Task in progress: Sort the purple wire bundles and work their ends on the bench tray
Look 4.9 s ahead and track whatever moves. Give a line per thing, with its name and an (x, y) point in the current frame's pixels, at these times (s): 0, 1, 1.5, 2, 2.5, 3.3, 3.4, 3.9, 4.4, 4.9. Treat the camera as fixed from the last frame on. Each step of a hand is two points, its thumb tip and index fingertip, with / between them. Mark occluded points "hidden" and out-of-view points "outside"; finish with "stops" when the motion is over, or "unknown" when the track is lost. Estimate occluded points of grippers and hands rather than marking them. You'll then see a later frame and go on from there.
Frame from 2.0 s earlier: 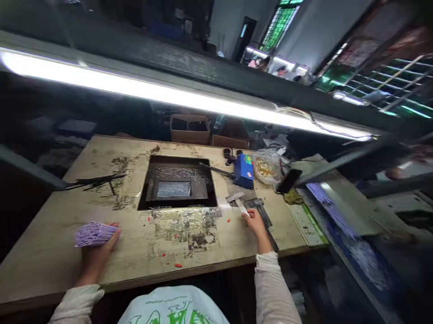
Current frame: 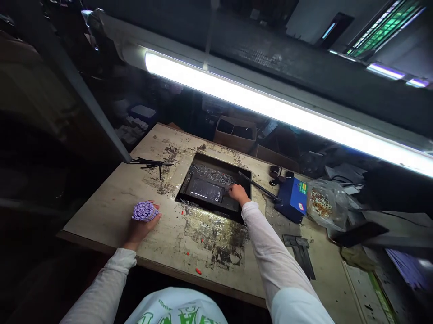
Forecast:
purple wire bundle: (145, 212) (187, 219) (199, 235) (207, 187) (199, 183) (199, 182) (199, 182) (204, 183) (214, 196) (188, 216)
T-shaped metal scraper: (226, 190) (279, 242) stops
left hand: (158, 213)/(158, 210) (191, 239)/(191, 230) (202, 250)/(206, 234) (159, 220)/(155, 207) stops
right hand: (230, 191)/(228, 191) (242, 233)/(245, 216) (201, 225)/(204, 222) (209, 180)/(211, 180) (200, 177)/(201, 177) (199, 177)/(200, 178) (199, 176)/(200, 177) (203, 184)/(203, 184) (222, 192)/(223, 192) (209, 211)/(196, 212)

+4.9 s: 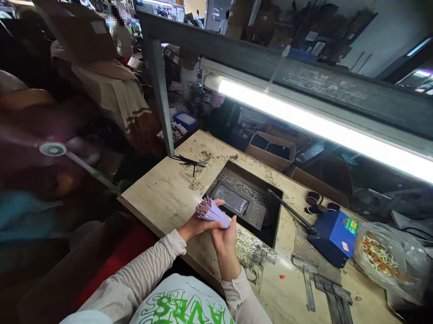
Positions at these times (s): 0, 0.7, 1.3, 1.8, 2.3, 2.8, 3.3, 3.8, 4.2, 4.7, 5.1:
purple wire bundle: (214, 212) (201, 207) (217, 208) (246, 200) (237, 196) (236, 195) (231, 208) (212, 212) (197, 209) (208, 210) (218, 229)
left hand: (222, 225)/(223, 202) (209, 218)/(208, 209) (228, 211)/(229, 209) (190, 211)/(187, 201) (189, 211)/(188, 201) (189, 211)/(188, 201) (189, 211)/(187, 201) (221, 229)/(222, 206) (206, 222)/(204, 213) (219, 223)/(215, 215) (228, 247)/(226, 232)
right hand: (234, 214)/(221, 212) (215, 221)/(217, 218) unknown

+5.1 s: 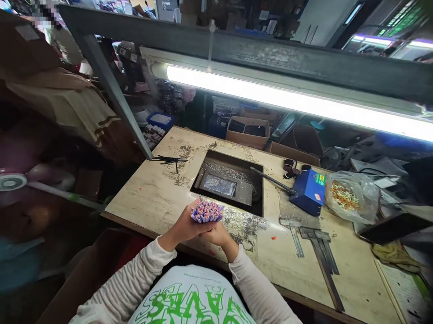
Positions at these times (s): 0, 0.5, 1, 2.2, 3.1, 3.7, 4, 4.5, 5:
purple wire bundle: (206, 213) (211, 215) (213, 214) (191, 207) (213, 213) (215, 218) (216, 216) (214, 216) (197, 219)
left hand: (215, 225)/(214, 213) (221, 227)/(217, 217) (223, 224)/(217, 216) (201, 215)/(200, 204) (227, 226)/(221, 221) (226, 227)/(224, 223) (226, 227)/(222, 222) (217, 219)/(212, 224) (201, 225)/(210, 209)

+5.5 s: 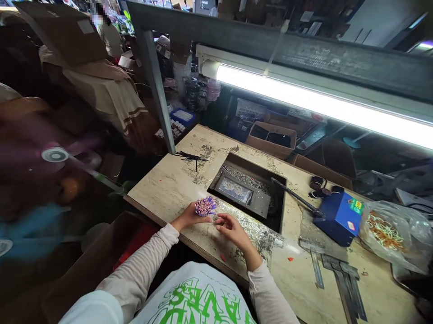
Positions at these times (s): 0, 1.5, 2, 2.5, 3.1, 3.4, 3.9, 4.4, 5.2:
purple wire bundle: (206, 208) (228, 218) (222, 222) (230, 233) (227, 227) (227, 222) (227, 221) (220, 224) (192, 200)
left hand: (213, 221)/(213, 207) (240, 238)/(232, 225) (238, 243)/(239, 219) (237, 245)/(242, 249) (242, 217)/(242, 213) (241, 227)/(240, 220) (240, 232)/(239, 222) (228, 222)/(232, 214) (203, 209)/(200, 199)

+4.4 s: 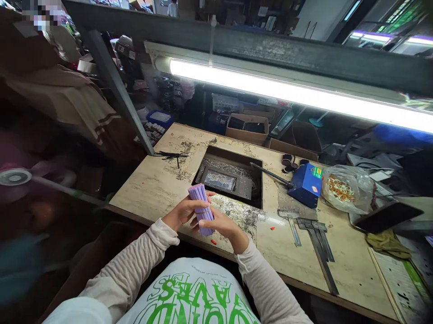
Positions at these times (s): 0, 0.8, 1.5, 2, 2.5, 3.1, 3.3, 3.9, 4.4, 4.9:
purple wire bundle: (202, 209) (175, 194) (173, 192) hidden hidden (174, 197) (173, 197) (174, 196) (175, 192) (174, 192)
T-shaped metal scraper: (292, 225) (292, 225) (292, 225) (293, 214) (227, 176) (215, 171) (223, 173) (237, 177) (270, 196) (290, 222)
left hand: (208, 205)/(212, 198) (187, 200)/(183, 192) (186, 198)/(183, 192) unknown
right hand: (198, 222)/(195, 214) (208, 214)/(207, 212) (267, 217)/(267, 215) (294, 224)/(296, 225) (231, 175)/(228, 175) (219, 171)/(219, 171) (228, 173)/(227, 174) (242, 177)/(242, 178) (282, 205)/(282, 204) (294, 229)/(300, 224)

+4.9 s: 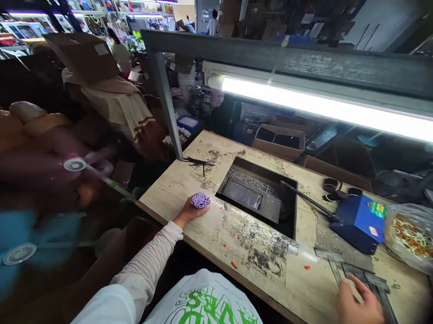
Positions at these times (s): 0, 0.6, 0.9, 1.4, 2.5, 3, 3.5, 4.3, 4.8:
purple wire bundle: (200, 202) (212, 205) (218, 206) (247, 192) (236, 185) (235, 185) (235, 184) (250, 194) (227, 214)
left hand: (210, 209)/(208, 202) (217, 200)/(214, 197) (222, 201)/(221, 197) (195, 206)/(191, 197) (194, 204)/(191, 197) (194, 204)/(191, 197) (194, 204)/(191, 197) (201, 208)/(196, 196) (235, 224)/(239, 210)
right hand: (339, 278)/(348, 273) (232, 210)/(223, 208) (238, 207)/(235, 211) (256, 188)/(258, 190) (237, 179)/(241, 179) (237, 180)/(241, 178) (237, 180)/(241, 179) (264, 189)/(266, 192) (231, 212)/(223, 222)

